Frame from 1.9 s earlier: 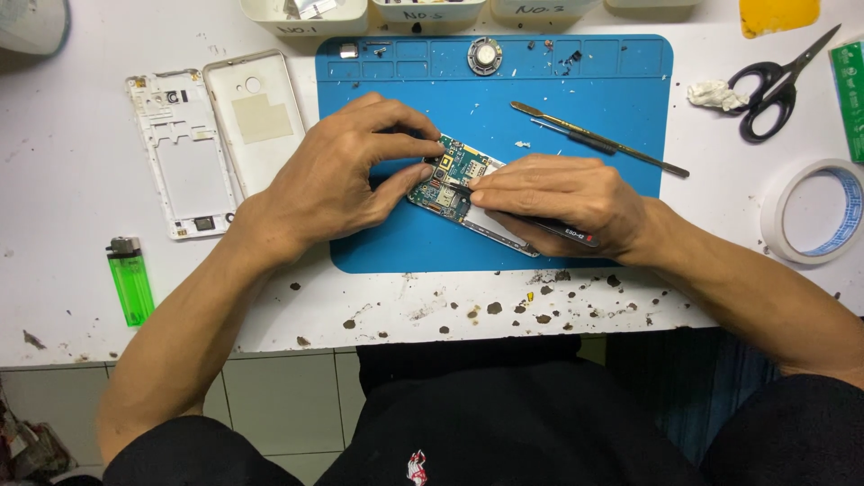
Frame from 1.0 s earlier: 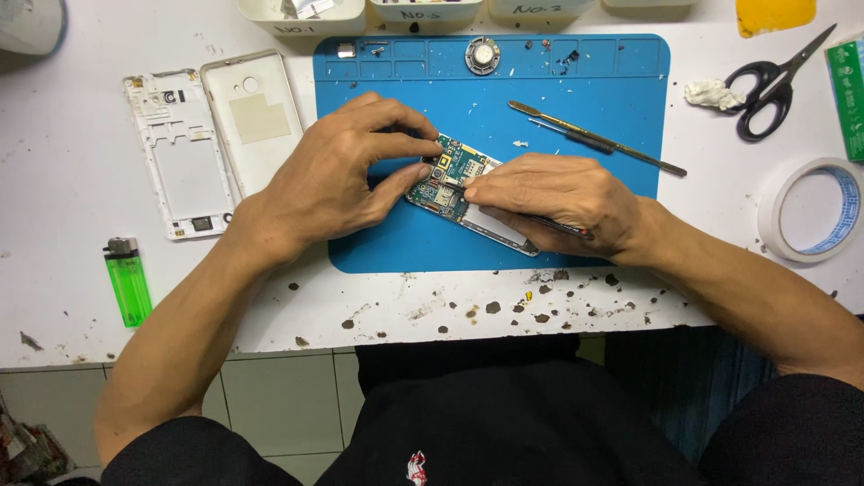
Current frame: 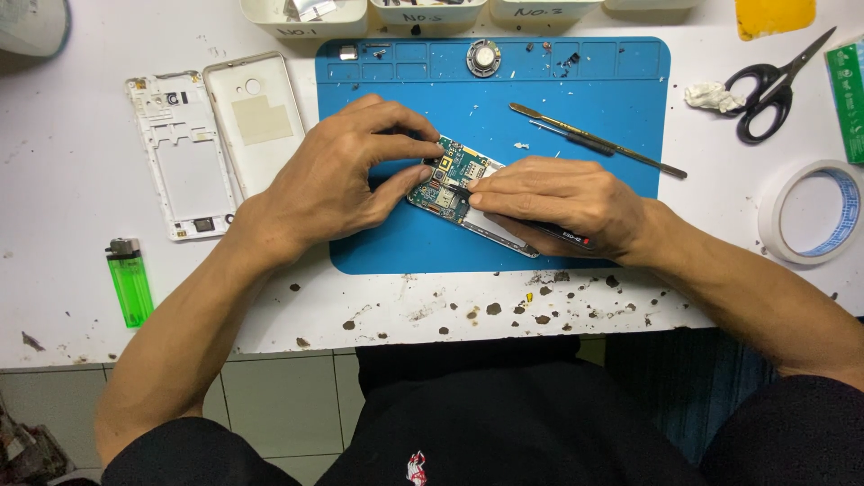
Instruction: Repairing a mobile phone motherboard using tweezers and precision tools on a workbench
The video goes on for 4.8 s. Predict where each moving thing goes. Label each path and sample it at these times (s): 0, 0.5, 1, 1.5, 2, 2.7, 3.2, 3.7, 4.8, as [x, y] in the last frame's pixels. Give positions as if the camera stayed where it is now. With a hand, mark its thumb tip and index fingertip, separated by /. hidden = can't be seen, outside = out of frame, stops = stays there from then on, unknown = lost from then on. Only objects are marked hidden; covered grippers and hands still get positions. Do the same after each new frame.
left hand: [431, 172]/[440, 149] [431, 172]/[440, 149] [431, 172]/[440, 149] [431, 172]/[440, 149] [431, 172]/[440, 149] [431, 172]/[440, 149] [431, 171]/[440, 148] [429, 163]/[444, 150] [429, 201]/[446, 150]
right hand: [492, 220]/[474, 205] [499, 219]/[471, 195] [487, 216]/[472, 193] [491, 221]/[472, 204] [502, 222]/[471, 198] [481, 211]/[470, 191] [486, 220]/[465, 204] [494, 204]/[464, 201] [489, 199]/[465, 191]

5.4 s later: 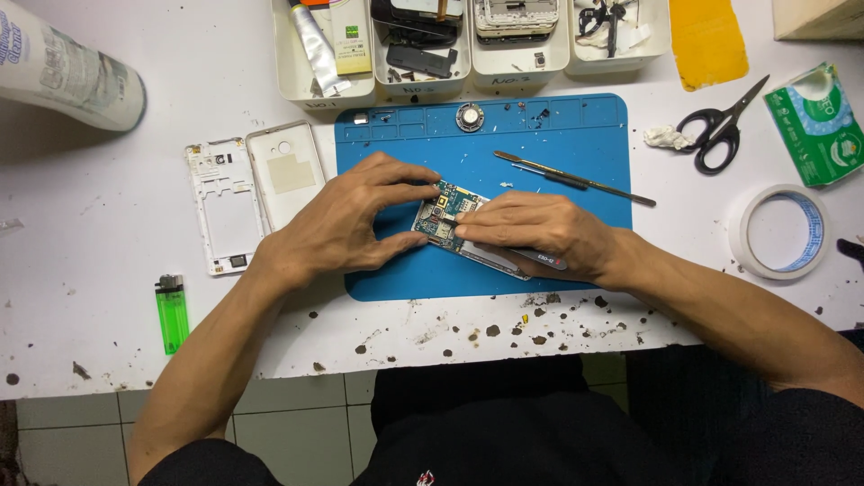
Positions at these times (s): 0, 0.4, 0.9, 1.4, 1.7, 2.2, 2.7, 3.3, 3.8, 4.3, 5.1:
black precision tweezers: [505, 243] [501, 233] [507, 222] [509, 218] [507, 221] [506, 234] [504, 221] [505, 224] [502, 235] [503, 222] [524, 215]
right hand: [483, 240]/[457, 241] [476, 232]/[454, 229] [476, 221]/[457, 216] [477, 217]/[460, 212] [476, 217]/[458, 215] [481, 233]/[455, 229] [476, 219]/[457, 214] [476, 221]/[459, 217] [479, 237]/[456, 234] [479, 226]/[460, 220] [489, 218]/[470, 208]

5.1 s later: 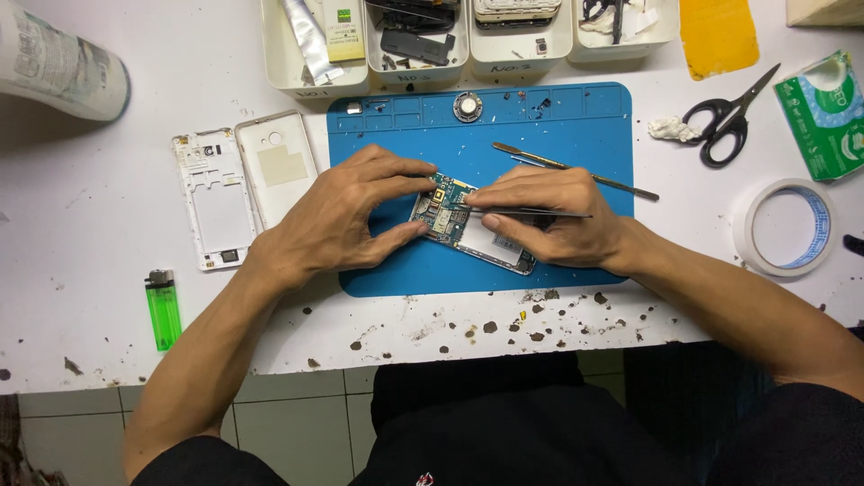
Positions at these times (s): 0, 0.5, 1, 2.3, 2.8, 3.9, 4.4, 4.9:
black precision tweezers: [522, 211] [515, 227] [511, 231] [511, 227] [541, 205] [520, 184] [520, 187] [493, 174]
small phone camera module: [433, 207] [433, 207] [433, 207] hidden [423, 199] [411, 174] [428, 189] [474, 199]
left hand: [427, 221]/[436, 185] [428, 221]/[435, 185] [426, 204]/[437, 188] [424, 204]/[433, 199] [421, 196]/[425, 201] [399, 173]/[414, 172] [419, 190]/[427, 171] [464, 201]/[472, 165]
right hand: [487, 213]/[467, 202] [480, 226]/[461, 221] [482, 230]/[460, 224] [480, 226]/[459, 213] [501, 215]/[498, 202] [536, 193]/[524, 191] [514, 199]/[503, 184] [483, 208]/[474, 195]

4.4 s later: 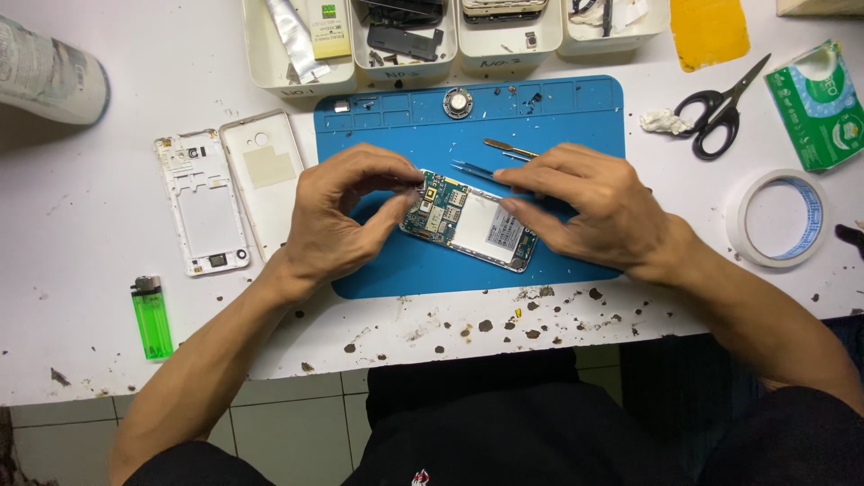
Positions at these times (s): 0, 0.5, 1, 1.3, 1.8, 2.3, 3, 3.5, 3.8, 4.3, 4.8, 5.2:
black precision tweezers: [513, 185] [485, 173] stops
small phone camera module: [420, 189] [467, 199] [481, 195] [476, 201] [476, 212] [469, 213] [467, 217] [472, 214] [476, 209] [478, 215] [477, 214] [481, 207]
left hand: [411, 190]/[419, 171] [457, 201]/[464, 164] [465, 200]/[468, 171] [469, 204]/[466, 181] [469, 212]/[472, 196] [464, 220]/[456, 197] [462, 222]/[450, 188] [470, 223]/[452, 200] [459, 210]/[451, 201] [467, 216]/[483, 215] [467, 212]/[477, 212] [459, 202]/[472, 194]
right hand: [508, 198]/[497, 182] [476, 208]/[466, 195] [487, 201]/[484, 195] [481, 211]/[474, 202] [477, 220]/[473, 209] [471, 218]/[466, 212] [471, 218]/[462, 208] [485, 205]/[481, 209] [487, 203]/[485, 205] [484, 211]/[483, 213] [487, 209]/[488, 214] [493, 200]/[491, 213]

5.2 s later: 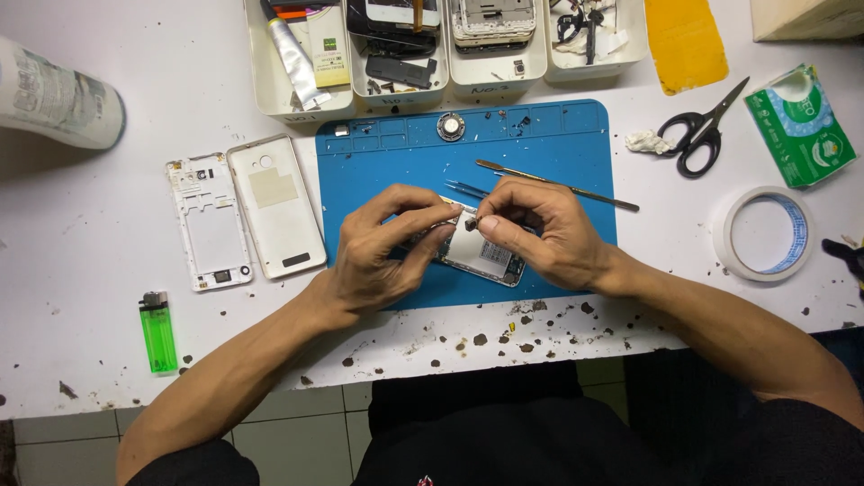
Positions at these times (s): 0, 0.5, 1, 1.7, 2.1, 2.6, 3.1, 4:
small phone camera module: [471, 224] [468, 230] [466, 234] [465, 227] [468, 230] [330, 150] [337, 148] [330, 142]
left hand: [449, 219]/[461, 212] [447, 218]/[454, 221] [458, 233]/[473, 229] [464, 237]/[465, 219] [453, 233]/[473, 237] [323, 158]/[325, 156] [331, 153]/[333, 149] [323, 153]/[330, 142]
right hand: [482, 217]/[481, 229] [477, 224]/[481, 234] [471, 230]/[474, 235] [476, 224]/[481, 232] [472, 228]/[476, 233] [533, 156]/[536, 152] stops

